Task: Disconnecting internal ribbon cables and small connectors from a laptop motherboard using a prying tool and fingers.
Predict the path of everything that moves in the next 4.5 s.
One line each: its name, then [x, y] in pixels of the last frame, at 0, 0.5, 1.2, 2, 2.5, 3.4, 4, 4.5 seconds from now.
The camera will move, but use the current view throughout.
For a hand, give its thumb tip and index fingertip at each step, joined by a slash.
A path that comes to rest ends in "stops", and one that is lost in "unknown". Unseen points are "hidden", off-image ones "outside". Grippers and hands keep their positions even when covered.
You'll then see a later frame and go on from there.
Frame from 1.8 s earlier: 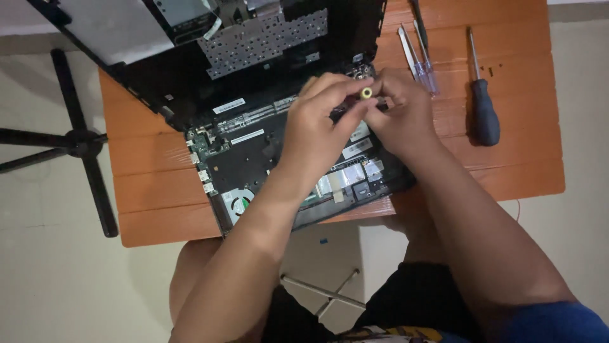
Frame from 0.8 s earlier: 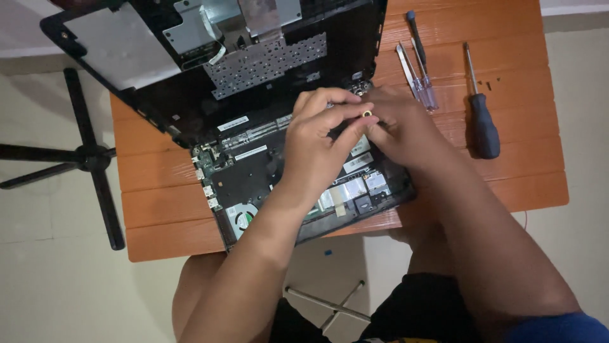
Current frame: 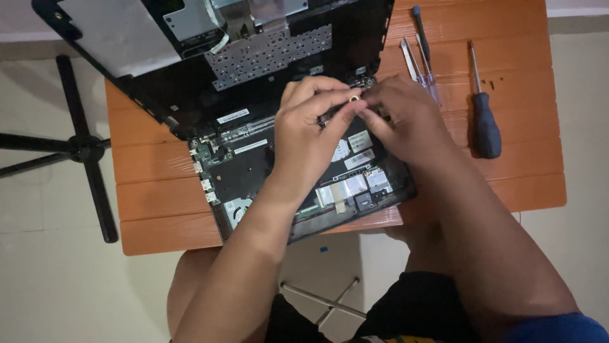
small black screwdriver with yellow cap: [352, 101] [364, 108] [364, 108] [362, 106] [364, 108] [343, 96] [340, 95] [338, 95]
left hand: [363, 105]/[358, 92] [374, 113]/[369, 99] [377, 112]/[369, 99] [373, 110]/[366, 97] [376, 112]/[368, 102] [353, 99]/[353, 85] [348, 97]/[349, 85] [346, 97]/[346, 85]
right hand: [358, 108]/[365, 105] [358, 104]/[360, 109] [360, 103]/[366, 100] [355, 115]/[364, 101] [358, 109]/[361, 100] [374, 155]/[352, 129] [349, 179]/[337, 172] [355, 123]/[352, 114]

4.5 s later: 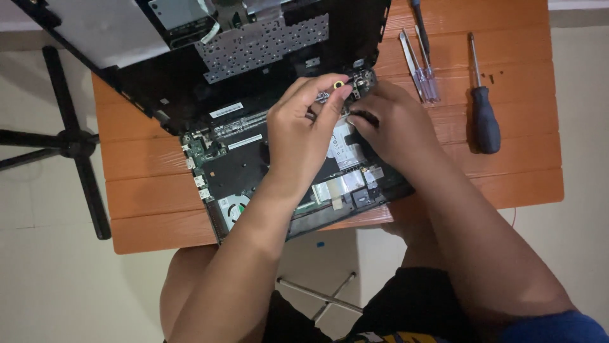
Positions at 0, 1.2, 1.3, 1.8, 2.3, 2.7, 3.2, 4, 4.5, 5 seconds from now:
small black screwdriver with yellow cap: [337, 89] [314, 84] [312, 84] [310, 84] [308, 84] [309, 84] [346, 98] [373, 76] [372, 79] [368, 80]
left hand: [346, 91]/[345, 78] [322, 82]/[324, 77] [320, 82]/[322, 77] [319, 82]/[320, 77] [316, 80]/[317, 77] [318, 81]/[319, 78] [357, 98]/[352, 88] [336, 97]/[333, 73] [341, 100]/[340, 83] [341, 101]/[342, 86]
right hand: [353, 118]/[350, 108] [352, 112]/[356, 110] [353, 111]/[356, 110] [351, 111]/[356, 106] [357, 115]/[357, 111] [362, 113]/[354, 107] [350, 115]/[350, 105] [367, 86]/[373, 81] [367, 88]/[370, 79] [363, 91]/[364, 86]

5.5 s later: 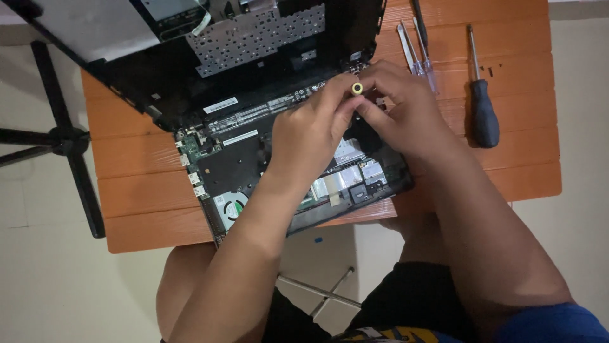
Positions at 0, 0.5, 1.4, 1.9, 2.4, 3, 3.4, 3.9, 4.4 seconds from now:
small black screwdriver with yellow cap: [356, 91] [355, 89] [358, 92] [358, 92] [358, 92] [358, 94] [351, 88] [341, 83] [332, 82]
left hand: [359, 105]/[352, 80] [358, 103]/[351, 81] [358, 104]/[355, 83] [359, 104]/[356, 84] [358, 103]/[357, 84] [361, 103]/[358, 88] [354, 97]/[351, 83] [342, 90]/[342, 77] [335, 89]/[335, 81]
right hand: [350, 101]/[347, 94] [347, 100]/[353, 92] [351, 101]/[355, 95] [350, 104]/[343, 88] [351, 104]/[342, 89] [346, 95]/[342, 94] [361, 110]/[361, 103] [338, 107]/[343, 107] [451, 115]/[456, 112]

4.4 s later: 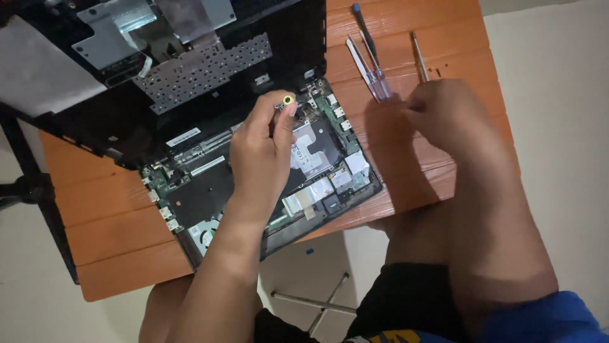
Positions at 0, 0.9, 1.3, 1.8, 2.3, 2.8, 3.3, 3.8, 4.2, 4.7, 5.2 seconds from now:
small black screwdriver with yellow cap: [286, 103] [290, 104] [329, 87] [354, 106] [316, 145] [313, 160] [321, 188] [313, 177] stops
left hand: [290, 109]/[290, 101] [293, 111]/[297, 102] [318, 129]/[291, 80] [313, 211]/[298, 152] [310, 213]/[294, 146] [309, 214]/[294, 148] [291, 174]/[315, 164] [315, 187]/[313, 174] [314, 192]/[313, 177] [311, 190]/[314, 177] [310, 187]/[312, 174]
right hand: [409, 117]/[413, 113] [337, 105]/[329, 85] [318, 95]/[316, 93] [352, 100]/[350, 113] [312, 159]/[307, 160] [309, 174]/[302, 169] [309, 194]/[304, 189] [303, 181]/[317, 177] [299, 188]/[321, 184] [301, 177]/[309, 176] [315, 173]/[317, 173]

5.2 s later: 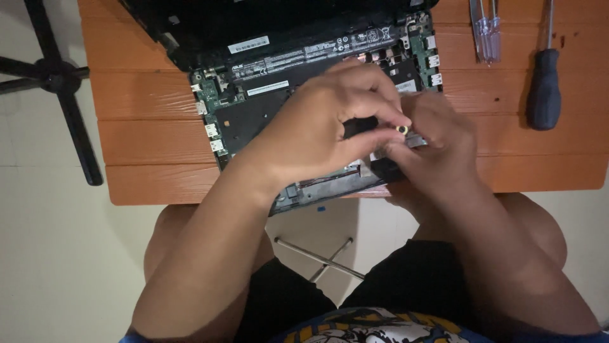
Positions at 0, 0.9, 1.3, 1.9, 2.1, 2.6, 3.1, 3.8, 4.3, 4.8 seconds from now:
right hand: [388, 129]/[393, 128] [391, 138]/[384, 128] [376, 138]/[393, 135] [391, 126]/[407, 140] [381, 136]/[380, 133] [382, 128]/[405, 138] [378, 133]/[394, 127] [379, 134]/[398, 139] [380, 134]/[399, 140] [383, 136]/[391, 136]

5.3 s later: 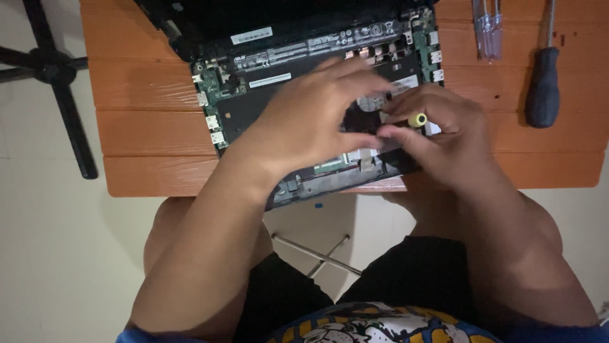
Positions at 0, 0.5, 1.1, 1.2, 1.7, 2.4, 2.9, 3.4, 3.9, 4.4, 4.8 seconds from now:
small black screwdriver with yellow cap: [402, 123] [405, 106] [398, 110] [398, 112] [398, 121] [391, 128] [393, 120] [387, 131] [391, 128] stops
left hand: [380, 150]/[392, 88] [364, 139]/[375, 91] [410, 114]/[411, 104] [411, 120]/[410, 107] [414, 130]/[395, 119] [412, 142]/[408, 126] [389, 131]/[406, 122] [400, 140]/[384, 140] [396, 146]/[384, 134] [386, 135]/[394, 138] [385, 135]/[391, 139]
right hand: [378, 136]/[391, 123] [386, 117]/[384, 105] [390, 119]/[407, 132] [390, 117]/[404, 128] [381, 113]/[410, 141] [506, 89]/[469, 77] [399, 122]/[403, 102] [388, 135]/[396, 126] [389, 132]/[401, 122] [385, 135]/[399, 121] [387, 130]/[400, 118]

